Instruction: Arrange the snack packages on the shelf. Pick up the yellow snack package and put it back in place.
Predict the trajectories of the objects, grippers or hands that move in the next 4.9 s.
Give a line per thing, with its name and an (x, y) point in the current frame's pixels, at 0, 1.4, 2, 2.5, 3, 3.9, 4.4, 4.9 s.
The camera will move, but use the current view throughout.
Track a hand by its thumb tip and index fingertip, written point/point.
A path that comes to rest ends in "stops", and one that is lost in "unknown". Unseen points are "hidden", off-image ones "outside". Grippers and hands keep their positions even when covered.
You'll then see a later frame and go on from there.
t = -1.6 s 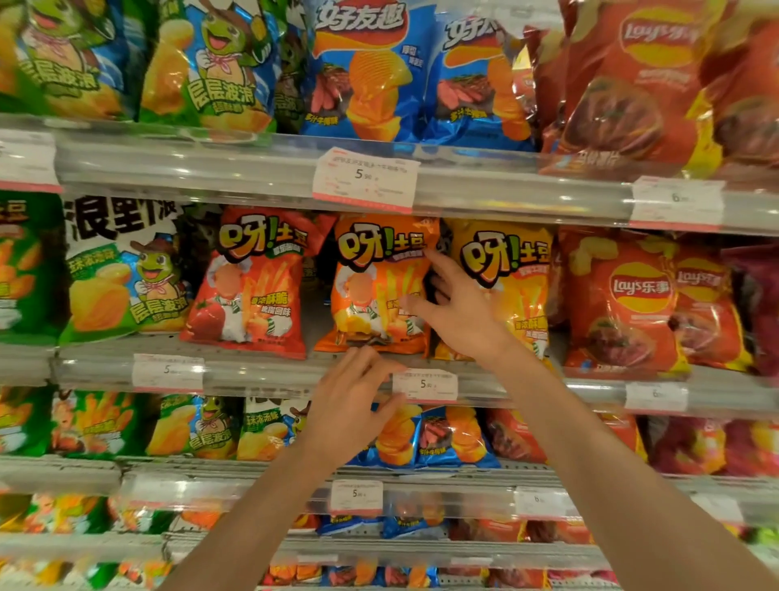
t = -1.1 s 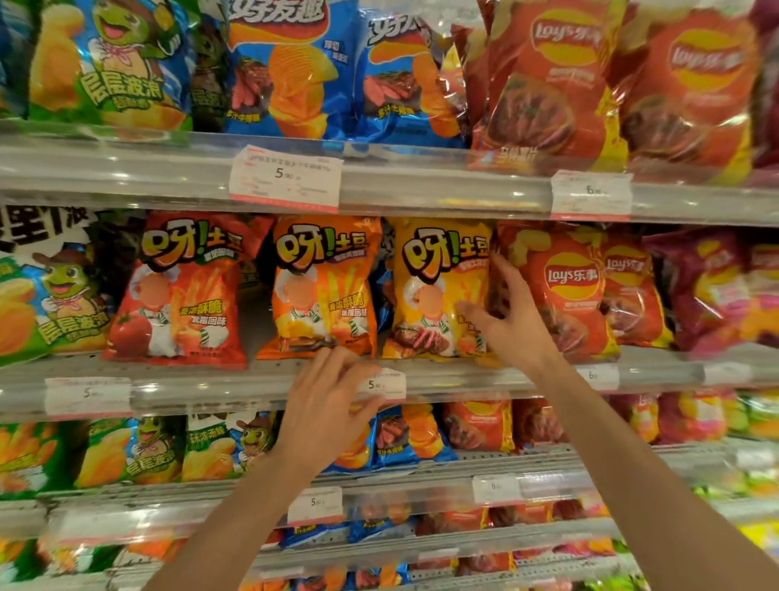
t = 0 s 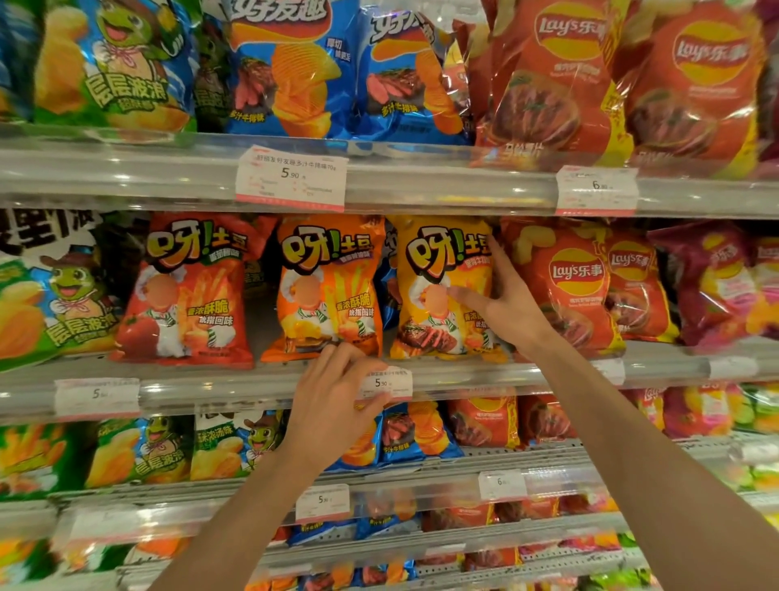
yellow potato-stick snack bag: (444, 289) (451, 290) (458, 283) (451, 315) (239, 412) outside outside outside
left hand: (384, 398)/(376, 368) (436, 287)/(413, 243) (447, 269)/(403, 235) (430, 326)/(403, 292) (158, 462)/(164, 373) outside outside outside
right hand: (450, 290)/(485, 235) (486, 305)/(507, 285) (507, 277)/(503, 271) (500, 346)/(497, 328) (285, 470)/(325, 416) outside outside outside

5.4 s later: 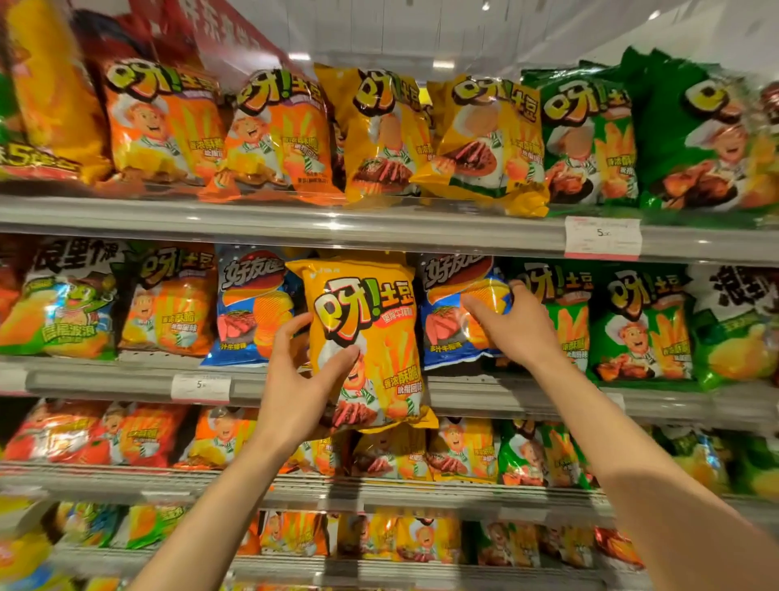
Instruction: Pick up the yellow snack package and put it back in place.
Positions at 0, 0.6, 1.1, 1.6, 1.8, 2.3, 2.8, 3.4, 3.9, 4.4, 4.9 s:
yellow potato-stick snack bag: (366, 344) (454, 321) (457, 312) (459, 315) (457, 317) (447, 311) (447, 311) hidden hidden hidden hidden
blue ridged-chips bag: (463, 308) (599, 348) (592, 358) (566, 369) (567, 371) (528, 404) (699, 518) outside outside outside outside
left hand: (355, 352)/(318, 313) (451, 316)/(419, 283) (450, 304)/(421, 285) (451, 311)/(425, 287) (446, 317)/(418, 286) (505, 418)/(484, 375) (678, 534)/(625, 476) outside outside outside outside
right hand: (464, 295)/(497, 287) (623, 351)/(621, 330) (623, 361)/(625, 333) (597, 368)/(613, 339) (590, 373)/(607, 359) (541, 426)/(546, 418) (733, 541)/(711, 518) outside outside outside outside

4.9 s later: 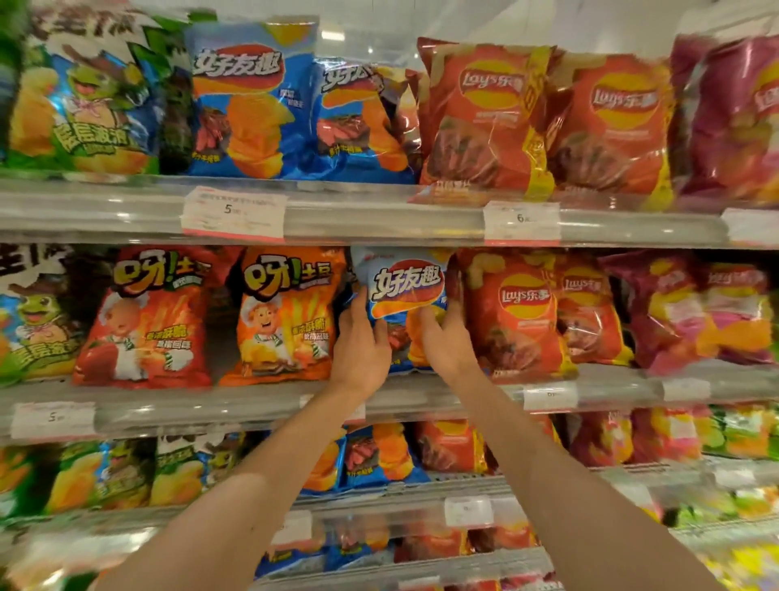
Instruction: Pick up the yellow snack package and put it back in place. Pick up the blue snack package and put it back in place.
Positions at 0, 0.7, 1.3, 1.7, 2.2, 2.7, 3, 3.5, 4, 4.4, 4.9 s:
orange potato-stick snack bag: (285, 317) (285, 317) (285, 317) (285, 317) (282, 313) (287, 308) (315, 333) (281, 433) outside outside outside
left hand: (380, 316)/(363, 282) (389, 315)/(376, 272) (299, 424)/(300, 385) (157, 418)/(163, 381) (256, 337)/(252, 294) (261, 308)/(249, 269) (273, 346)/(265, 307) (227, 468)/(218, 423) outside outside outside
right hand: (422, 309)/(434, 297) (421, 313)/(431, 269) (425, 427)/(436, 395) (348, 445)/(383, 414) (293, 313)/(317, 313) (295, 273)/(330, 273) (336, 327)/(363, 313) (306, 452)/(327, 417) outside/(63, 475) outside outside

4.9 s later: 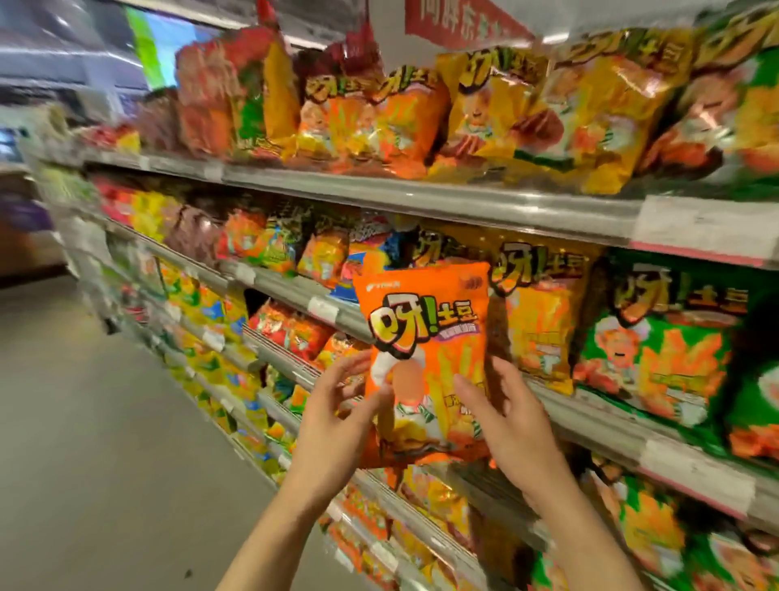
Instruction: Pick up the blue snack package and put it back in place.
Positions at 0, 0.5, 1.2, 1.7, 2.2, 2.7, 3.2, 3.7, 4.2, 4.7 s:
orange potato-stick snack bag: (426, 363) (347, 302) (290, 258) (270, 256) (280, 252) (368, 260) (368, 257) (368, 257) (368, 257) hidden
blue ridged-chips bag: (369, 250) (369, 250) (369, 250) (364, 256) (363, 261) (395, 298) (377, 299) (340, 348) (529, 526) hidden
left hand: (388, 390)/(380, 356) (321, 301)/(321, 285) (273, 259)/(277, 240) (255, 256)/(257, 237) (265, 252)/(270, 233) (353, 254)/(354, 236) (320, 265)/(325, 243) (318, 344)/(334, 317) (476, 502)/(493, 437) unknown
right hand: (462, 382)/(482, 353) (358, 308)/(396, 296) (334, 255)/(384, 255) (357, 248)/(394, 252) (360, 248)/(391, 261) (392, 292)/(417, 304) (368, 296)/(404, 302) (339, 352)/(348, 370) (540, 575)/(556, 585) unknown

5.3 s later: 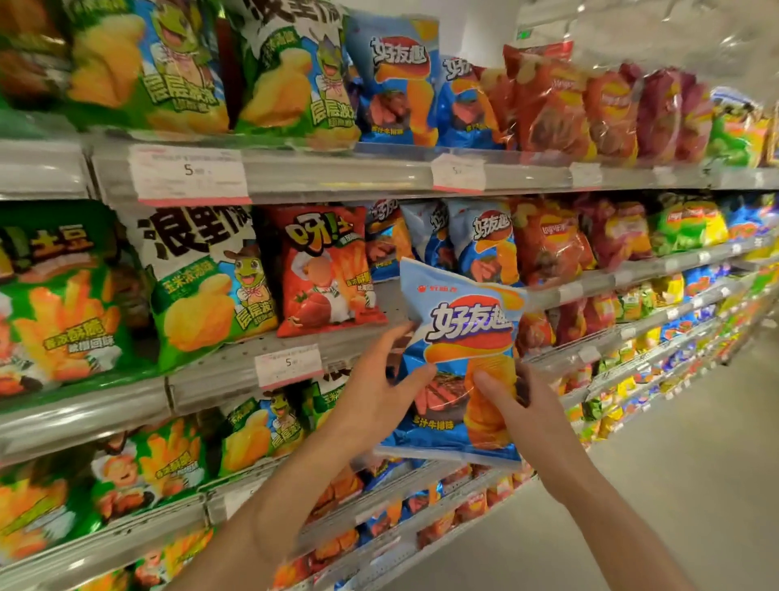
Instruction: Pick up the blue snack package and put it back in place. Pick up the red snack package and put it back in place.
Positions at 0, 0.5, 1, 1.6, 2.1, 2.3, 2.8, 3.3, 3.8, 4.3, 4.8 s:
blue ridged-chips bag: (460, 362) (431, 259) (417, 256) stops
red tomato potato-stick snack bag: (326, 268) (326, 268) (326, 268) (326, 268) (326, 268) (326, 268) (326, 268) (326, 268) (326, 268) (329, 271) (361, 266)
left hand: (434, 361)/(418, 317) (428, 259)/(405, 232) (412, 253)/(388, 218) (435, 263)/(399, 221) (440, 276)/(390, 227) (442, 272)/(392, 225) (434, 317)/(416, 291) (320, 381)/(301, 353) (249, 334)/(237, 299) (311, 302)/(298, 268) (342, 271)/(307, 251)
right hand: (481, 373)/(491, 356) (451, 245)/(449, 256) (432, 250)/(442, 213) (466, 242)/(470, 220) (461, 262)/(467, 230) (468, 256)/(472, 225) (493, 298)/(485, 280) (452, 373)/(448, 351) (397, 302)/(402, 276) (346, 263)/(347, 265) (386, 242)/(383, 244)

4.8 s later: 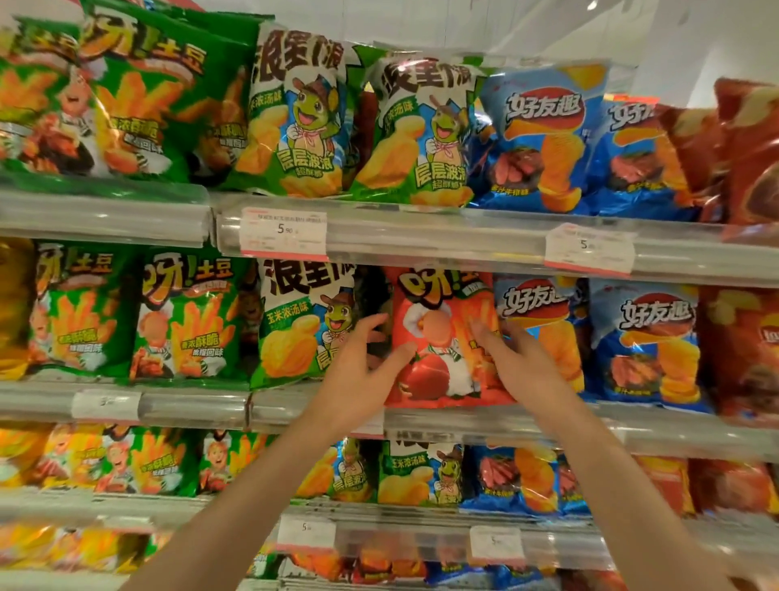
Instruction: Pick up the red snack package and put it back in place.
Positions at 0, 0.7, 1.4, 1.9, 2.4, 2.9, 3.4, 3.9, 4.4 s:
red tomato potato-stick snack bag: (448, 336) (355, 425) outside outside outside outside outside outside outside
left hand: (413, 340)/(390, 310) (295, 463)/(296, 407) outside outside outside outside outside outside outside
right hand: (478, 316)/(484, 315) (385, 451)/(394, 425) outside outside outside outside outside outside outside

